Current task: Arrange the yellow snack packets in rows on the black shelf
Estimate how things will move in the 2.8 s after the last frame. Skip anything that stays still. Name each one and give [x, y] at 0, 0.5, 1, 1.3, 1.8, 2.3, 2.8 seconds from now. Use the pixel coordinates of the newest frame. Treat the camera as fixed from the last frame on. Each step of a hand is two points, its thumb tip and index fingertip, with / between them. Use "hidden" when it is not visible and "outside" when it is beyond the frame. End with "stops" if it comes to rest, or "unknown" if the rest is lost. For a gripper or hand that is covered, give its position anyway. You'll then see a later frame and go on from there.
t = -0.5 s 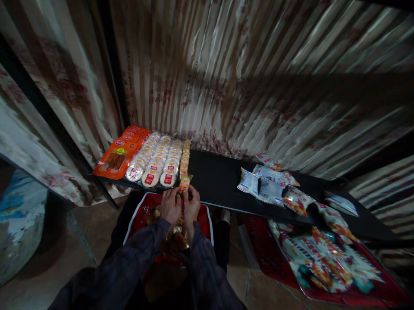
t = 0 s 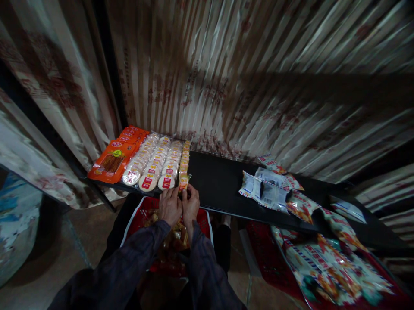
right hand: [185, 190]/[186, 185] [186, 188]/[186, 184] [186, 188]/[186, 187] [187, 188]/[185, 189] [190, 180]/[190, 177] [187, 176]/[189, 172] [186, 176]/[188, 172]

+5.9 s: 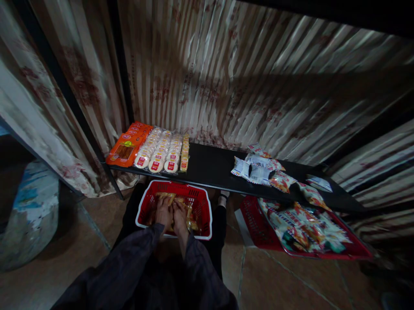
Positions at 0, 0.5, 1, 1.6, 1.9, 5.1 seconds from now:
small yellow snack packet: [171, 199] [171, 200] [173, 202] [172, 200] [173, 200] [177, 192]

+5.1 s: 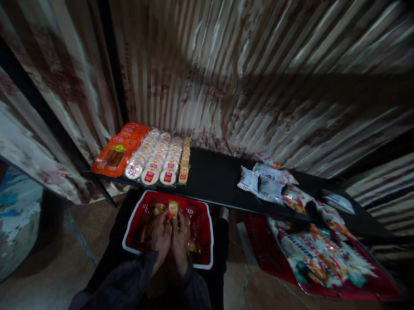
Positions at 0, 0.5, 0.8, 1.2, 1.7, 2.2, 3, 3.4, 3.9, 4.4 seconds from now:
small yellow snack packet: [173, 208] [180, 198] [183, 190] [185, 184] stops
left hand: [167, 220]/[169, 211] [172, 209]/[176, 200] [176, 201]/[180, 193] [177, 195]/[182, 187] [177, 191]/[181, 181] [177, 192]/[183, 181] [178, 195]/[184, 182] [175, 192]/[177, 179] [174, 176]/[175, 166] [180, 168]/[179, 161]
right hand: [175, 216]/[175, 211] [183, 205]/[181, 199] [185, 198]/[184, 192] [187, 190]/[187, 186] [187, 184]/[187, 180] [188, 185]/[188, 182] stops

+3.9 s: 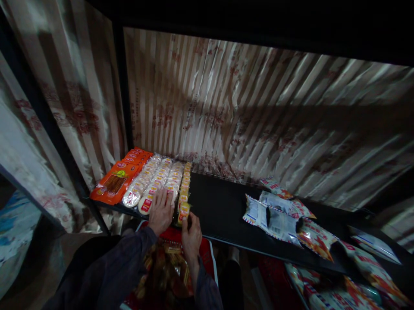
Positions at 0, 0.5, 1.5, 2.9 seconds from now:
small yellow snack packet: [184, 213] [184, 212] [187, 211] [197, 202]
left hand: [171, 205]/[172, 193] [177, 196]/[177, 188] [176, 202]/[179, 192] [190, 221]/[196, 209]
right hand: [186, 217]/[186, 213] [186, 218]/[187, 215] [189, 216]/[189, 214] [199, 207]/[197, 206]

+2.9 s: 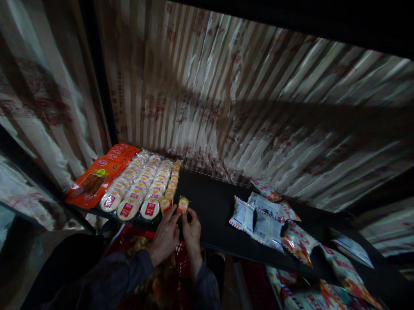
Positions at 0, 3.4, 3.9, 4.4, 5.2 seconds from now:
small yellow snack packet: [183, 205] hidden [183, 167] stops

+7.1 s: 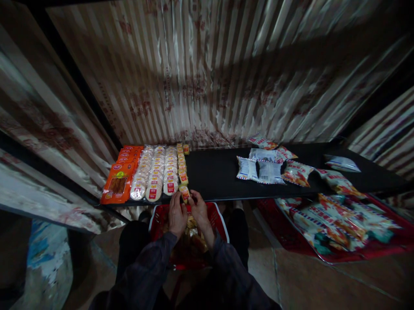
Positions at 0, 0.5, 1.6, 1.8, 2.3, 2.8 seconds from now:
small yellow snack packet: [184, 193] [185, 193] [185, 181] stops
left hand: [181, 205]/[182, 193] [184, 201]/[185, 190] [184, 192]/[186, 181] [184, 192]/[186, 181] [184, 195]/[187, 183] [186, 197]/[187, 185]
right hand: [189, 197]/[189, 192] [189, 196]/[188, 191] [188, 185]/[188, 182] [188, 185]/[188, 182] [189, 186]/[188, 182] [192, 183]/[190, 180]

